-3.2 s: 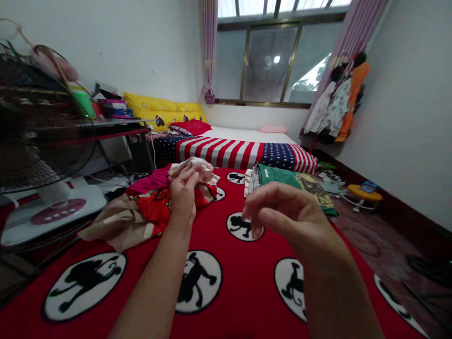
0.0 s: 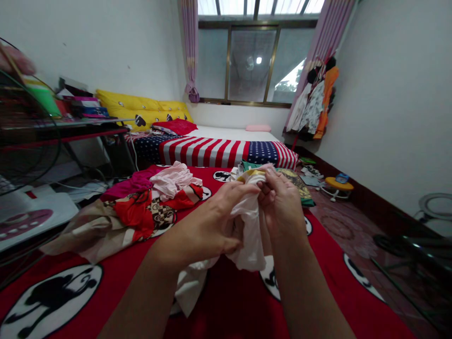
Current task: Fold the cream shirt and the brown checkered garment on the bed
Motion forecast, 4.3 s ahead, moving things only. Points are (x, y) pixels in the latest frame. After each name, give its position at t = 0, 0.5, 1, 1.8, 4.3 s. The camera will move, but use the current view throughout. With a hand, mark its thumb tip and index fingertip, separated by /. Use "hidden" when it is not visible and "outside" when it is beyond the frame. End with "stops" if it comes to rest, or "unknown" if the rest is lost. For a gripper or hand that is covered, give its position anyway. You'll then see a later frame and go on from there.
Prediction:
cream shirt with yellow print: (244, 231) (201, 230) (196, 229) (194, 222) outside
left hand: (240, 234)/(267, 194) (168, 159)/(172, 166) (143, 154)/(154, 161) (167, 157)/(164, 150) unknown
right hand: (264, 168)/(267, 169) (234, 192)/(238, 181) (229, 216)/(228, 221) (212, 205)/(218, 186) outside/(394, 292)

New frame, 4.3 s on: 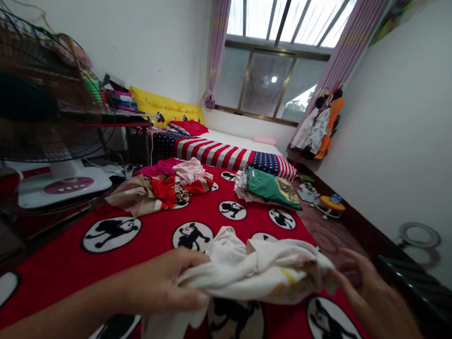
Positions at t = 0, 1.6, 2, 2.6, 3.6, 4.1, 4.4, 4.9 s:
cream shirt with yellow print: (251, 270) (247, 274) (221, 274) (233, 278) (216, 242) (229, 238) (219, 263) (223, 258)
left hand: (206, 302)/(211, 291) (210, 213)/(213, 210) unknown
right hand: (335, 271)/(336, 254) (317, 261)/(304, 245) (298, 254)/(290, 247) (285, 245)/(294, 234) (261, 295)/(244, 285) (309, 279)/(301, 279) (298, 315)/(291, 308) (278, 232)/(280, 229)

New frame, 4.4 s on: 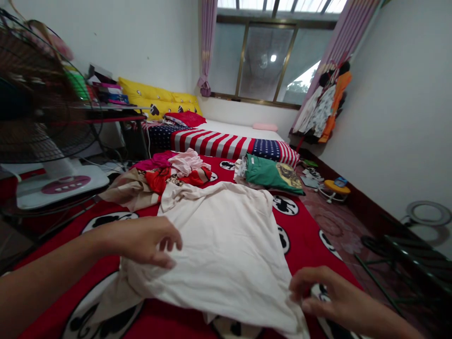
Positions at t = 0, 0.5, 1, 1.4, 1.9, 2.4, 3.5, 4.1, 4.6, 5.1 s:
cream shirt with yellow print: (219, 252) (224, 247) (210, 245) (210, 252) (209, 250) (208, 258) (220, 247) (221, 255) (219, 248) (216, 251)
left hand: (170, 264)/(180, 256) (231, 210)/(228, 197) (217, 188)/(217, 182) (213, 186)/(216, 185) (211, 184)/(215, 180) (223, 204)/(225, 195) (191, 175)/(195, 170) (223, 201)/(224, 202) stops
right hand: (300, 300)/(292, 293) (280, 219)/(281, 215) (225, 222)/(216, 216) (250, 218)/(248, 214) (239, 178)/(237, 179) (232, 237)/(233, 222) unknown

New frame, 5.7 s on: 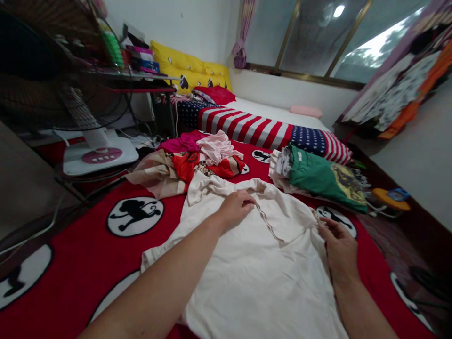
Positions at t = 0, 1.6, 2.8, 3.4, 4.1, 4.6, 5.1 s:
cream shirt with yellow print: (251, 259) (239, 250) (245, 251) (246, 243) (245, 221) (256, 246) (250, 257)
left hand: (252, 206)/(257, 206) (278, 215)/(281, 200) (192, 303)/(211, 280) (183, 262)/(191, 260) (201, 253)/(206, 231) (157, 229)/(162, 225) (181, 292)/(194, 274)
right hand: (317, 223)/(320, 217) (324, 224)/(322, 219) (327, 231)/(328, 226) outside (296, 290)/(288, 279) outside outside/(351, 317)

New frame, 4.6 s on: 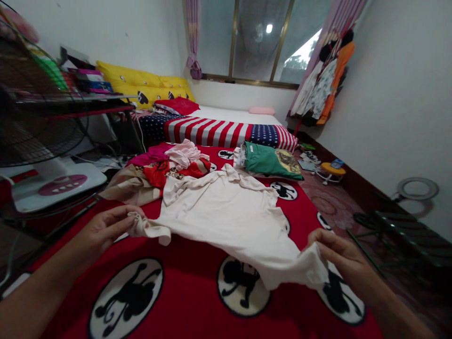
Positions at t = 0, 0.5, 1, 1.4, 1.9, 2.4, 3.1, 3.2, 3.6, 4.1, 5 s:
cream shirt with yellow print: (226, 221) (225, 232) (224, 239) (222, 237) (222, 237) (229, 227) (223, 236) (223, 236) (221, 234) (224, 228) (225, 225)
left hand: (139, 218)/(143, 219) (167, 259)/(177, 248) (206, 277)/(214, 284) (251, 234)/(250, 214) (254, 217)/(251, 203) (264, 187)/(261, 177) (260, 191)/(259, 183) (261, 199)/(262, 192) (252, 273)/(261, 243) (177, 193)/(182, 188) (200, 171)/(200, 168)
right hand: (313, 243)/(311, 249) (291, 254)/(287, 242) (298, 257)/(292, 253) (291, 233)/(290, 238) (274, 193)/(277, 190) (281, 176)/(279, 177) (287, 203)/(293, 217) (290, 225)/(303, 241) (300, 241)/(308, 244) (236, 222)/(235, 225) (237, 219)/(236, 223)

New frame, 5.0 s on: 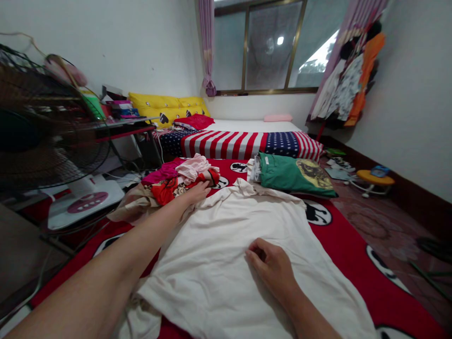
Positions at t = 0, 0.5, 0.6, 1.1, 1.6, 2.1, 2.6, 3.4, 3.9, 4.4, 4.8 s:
cream shirt with yellow print: (237, 259) (235, 258) (235, 258) (234, 259) (239, 256) (241, 258) (241, 258) (247, 253) (237, 260) (237, 255) (235, 253)
left hand: (210, 188)/(211, 184) (204, 183)/(204, 185) (199, 194)/(199, 197) (177, 188)/(179, 186) (219, 184)/(219, 182) (228, 190)/(230, 181) (185, 216)/(186, 215) (165, 261)/(166, 261) (136, 244)/(132, 245) (163, 215)/(160, 216) (181, 185)/(180, 188)
right hand: (251, 252)/(250, 257) (251, 250)/(250, 254) (251, 250)/(250, 254) (250, 249)/(250, 254) (251, 249)/(250, 254) (251, 250)/(250, 254) (250, 249)/(249, 253) outside/(205, 325) outside (215, 310)/(210, 313) (227, 275)/(224, 279)

